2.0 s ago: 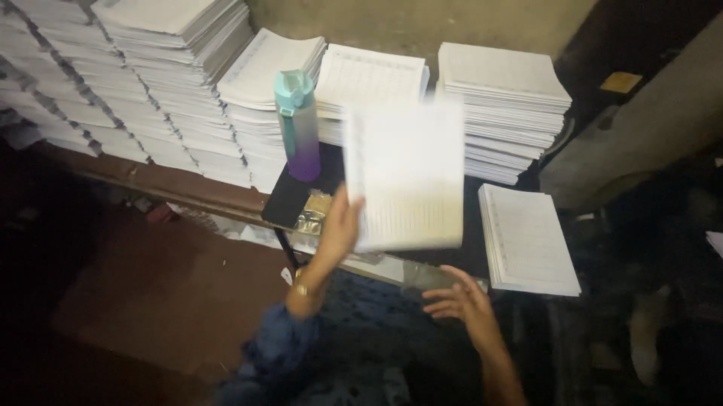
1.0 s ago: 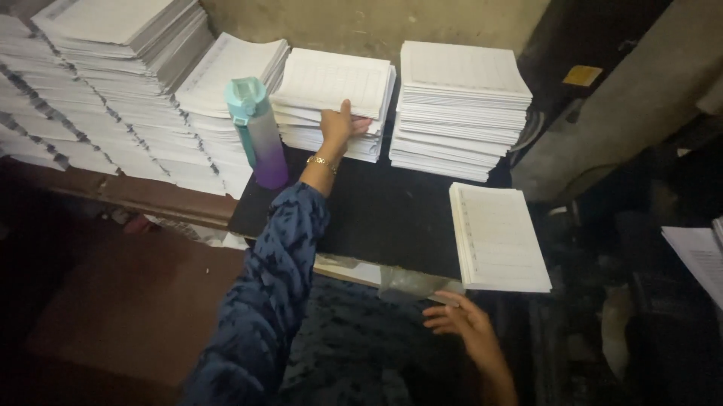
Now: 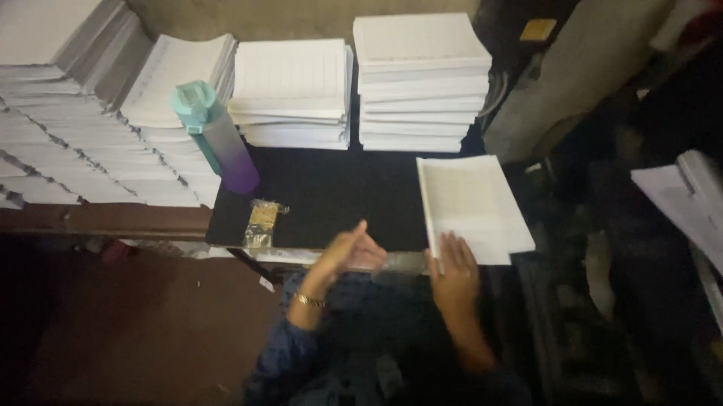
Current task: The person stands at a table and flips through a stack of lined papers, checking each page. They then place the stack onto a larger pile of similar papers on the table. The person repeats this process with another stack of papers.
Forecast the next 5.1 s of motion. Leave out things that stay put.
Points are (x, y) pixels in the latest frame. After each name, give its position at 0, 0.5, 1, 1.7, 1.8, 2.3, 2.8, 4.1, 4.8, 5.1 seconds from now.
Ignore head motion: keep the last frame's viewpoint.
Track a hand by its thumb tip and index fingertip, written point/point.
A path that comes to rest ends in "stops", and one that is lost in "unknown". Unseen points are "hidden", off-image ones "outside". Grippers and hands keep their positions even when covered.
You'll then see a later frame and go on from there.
bundle of lined papers: (463, 212) (358, 224) (356, 223) (338, 237) (334, 235) (350, 235) (346, 240) (338, 237) (377, 237) (387, 193)
thin folded set of lined sheets: hidden (477, 205) (477, 205) (477, 205) (477, 205) (477, 205) (429, 221) hidden hidden hidden
left hand: (366, 224)/(377, 249) (339, 254)/(323, 247) (351, 286)/(321, 247) (352, 289)/(346, 291) (329, 271)/(334, 277) (332, 266)/(327, 254) (341, 269)/(336, 258) (369, 313)/(342, 274) (355, 266)/(352, 254) (349, 229)/(342, 210)
right hand: (426, 253)/(439, 234) (423, 251)/(437, 231) (418, 245)/(399, 258) (405, 260)/(395, 260) (410, 268)/(403, 272) (449, 238)/(457, 227) (400, 263)/(405, 247) (394, 259)/(390, 245) (404, 267)/(410, 256) (404, 233)/(415, 223)

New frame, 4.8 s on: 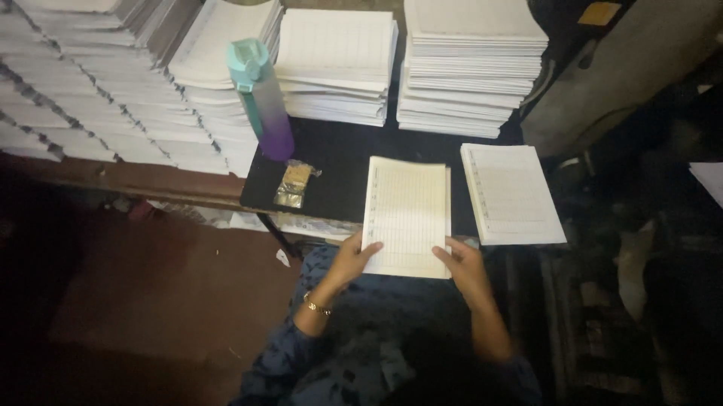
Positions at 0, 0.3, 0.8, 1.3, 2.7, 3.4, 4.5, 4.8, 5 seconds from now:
bundle of lined papers: (407, 217) (422, 173) (411, 173) (401, 162) (394, 188) (393, 188) (390, 186) (400, 184) (418, 181)
left hand: (384, 242)/(381, 230) (383, 204)/(377, 185) (378, 187)/(369, 170) (371, 194)/(362, 176) (386, 242)/(387, 215) (384, 241)/(386, 214) (339, 215)/(336, 208) (338, 216)/(341, 215) (367, 229)/(382, 199)
right hand: (432, 247)/(438, 238) (436, 214)/(447, 205) (425, 208)/(433, 212) (424, 209)/(435, 200) (421, 208)/(425, 197) (420, 207)/(425, 196) (410, 210)/(424, 184) (438, 209)/(448, 182) (495, 216)/(507, 181)

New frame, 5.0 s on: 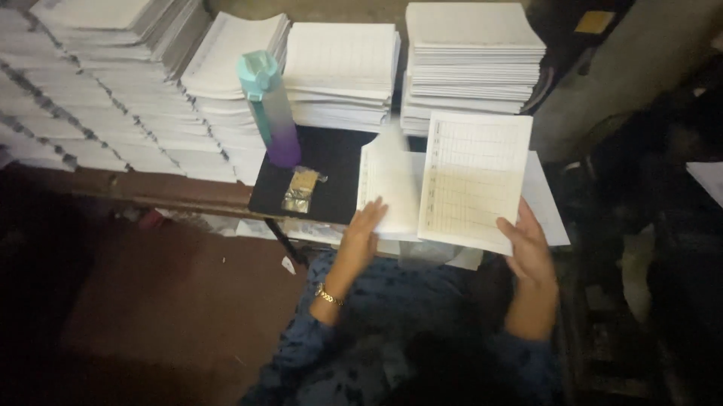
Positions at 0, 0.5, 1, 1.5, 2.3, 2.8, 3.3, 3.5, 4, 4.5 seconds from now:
bundle of lined papers: (424, 186) (400, 193) (402, 193) (400, 193) (401, 189) (420, 189) (403, 191) stops
left hand: (374, 234)/(388, 205) (394, 247)/(389, 204) (388, 233)/(393, 225) (383, 224)/(382, 222) (375, 227)/(380, 199) (387, 240)/(391, 213) (396, 247)/(389, 209) (396, 242)/(391, 214) (390, 225)/(393, 211) (374, 217)/(372, 219)
right hand: (499, 219)/(510, 186) (422, 213)/(434, 188) (433, 200)/(440, 198) (427, 216)/(436, 198) (420, 213)/(437, 194) (495, 210)/(513, 177) (427, 214)/(441, 192) stops

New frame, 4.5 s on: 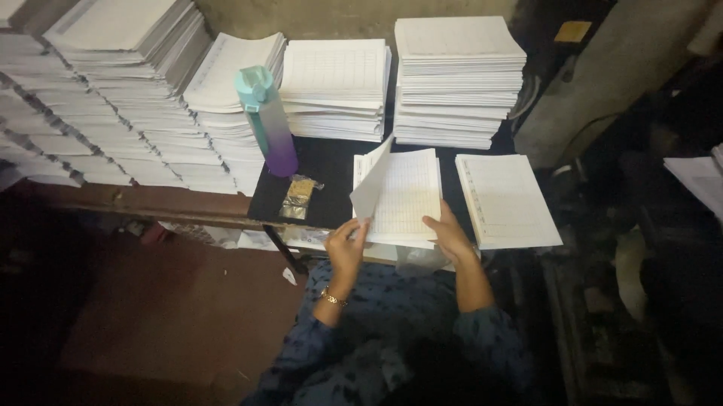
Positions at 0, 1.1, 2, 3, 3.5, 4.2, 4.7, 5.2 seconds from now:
left hand: (369, 222)/(366, 224) (388, 234)/(369, 198) (374, 224)/(380, 207) (393, 245)/(388, 224) (387, 231)/(386, 228) (389, 232)/(380, 216) (367, 230)/(374, 202) (400, 255)/(376, 204)
right hand: (420, 218)/(435, 196) (418, 215)/(434, 192) (417, 218)/(435, 195) (425, 221)/(439, 197) (437, 196)/(441, 201) (448, 198)/(440, 207) (444, 214)/(458, 192) (447, 208)/(464, 182)

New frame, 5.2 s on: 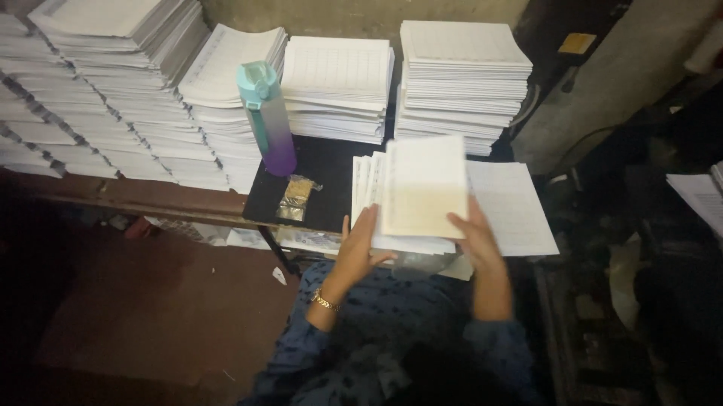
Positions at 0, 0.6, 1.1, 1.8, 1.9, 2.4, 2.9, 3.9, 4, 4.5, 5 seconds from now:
left hand: (399, 259)/(377, 207) (391, 244)/(387, 227) (391, 246)/(387, 226) (373, 230)/(379, 215) (356, 225)/(357, 228) (391, 240)/(386, 222) (390, 248)/(387, 230) (361, 234)/(366, 220) (368, 235)/(374, 228) (390, 233)/(368, 202) (390, 240)/(385, 225)
right hand: (448, 214)/(465, 188) (424, 218)/(438, 200) (432, 206)/(438, 203) (426, 222)/(441, 199) (434, 221)/(447, 200) (475, 215)/(492, 189) (427, 221)/(439, 198) (442, 220)/(454, 197) (470, 219)/(483, 193) (431, 222)/(448, 196) (427, 216)/(439, 201)

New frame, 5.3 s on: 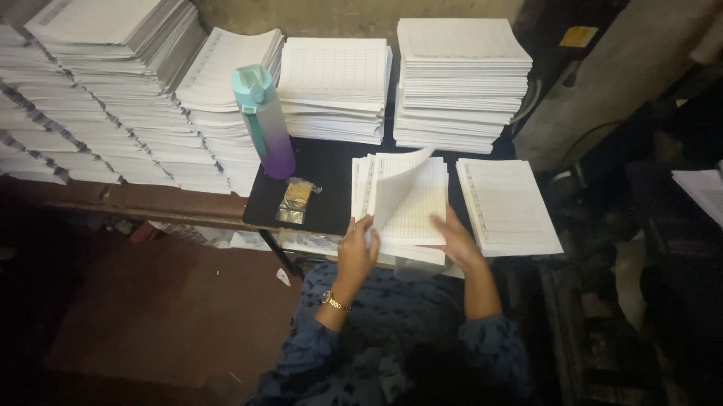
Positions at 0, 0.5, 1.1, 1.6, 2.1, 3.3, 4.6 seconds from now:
left hand: (375, 232)/(373, 221) (361, 232)/(365, 218) (395, 241)/(365, 200) (397, 244)/(390, 226) (387, 235)/(385, 232) (385, 228)/(368, 230) (395, 247)/(388, 224)
right hand: (432, 218)/(442, 203) (456, 220)/(469, 193) (426, 226)/(445, 197) (447, 208)/(445, 203) (462, 203)/(442, 201) (452, 202)/(442, 199) (426, 218)/(443, 197)

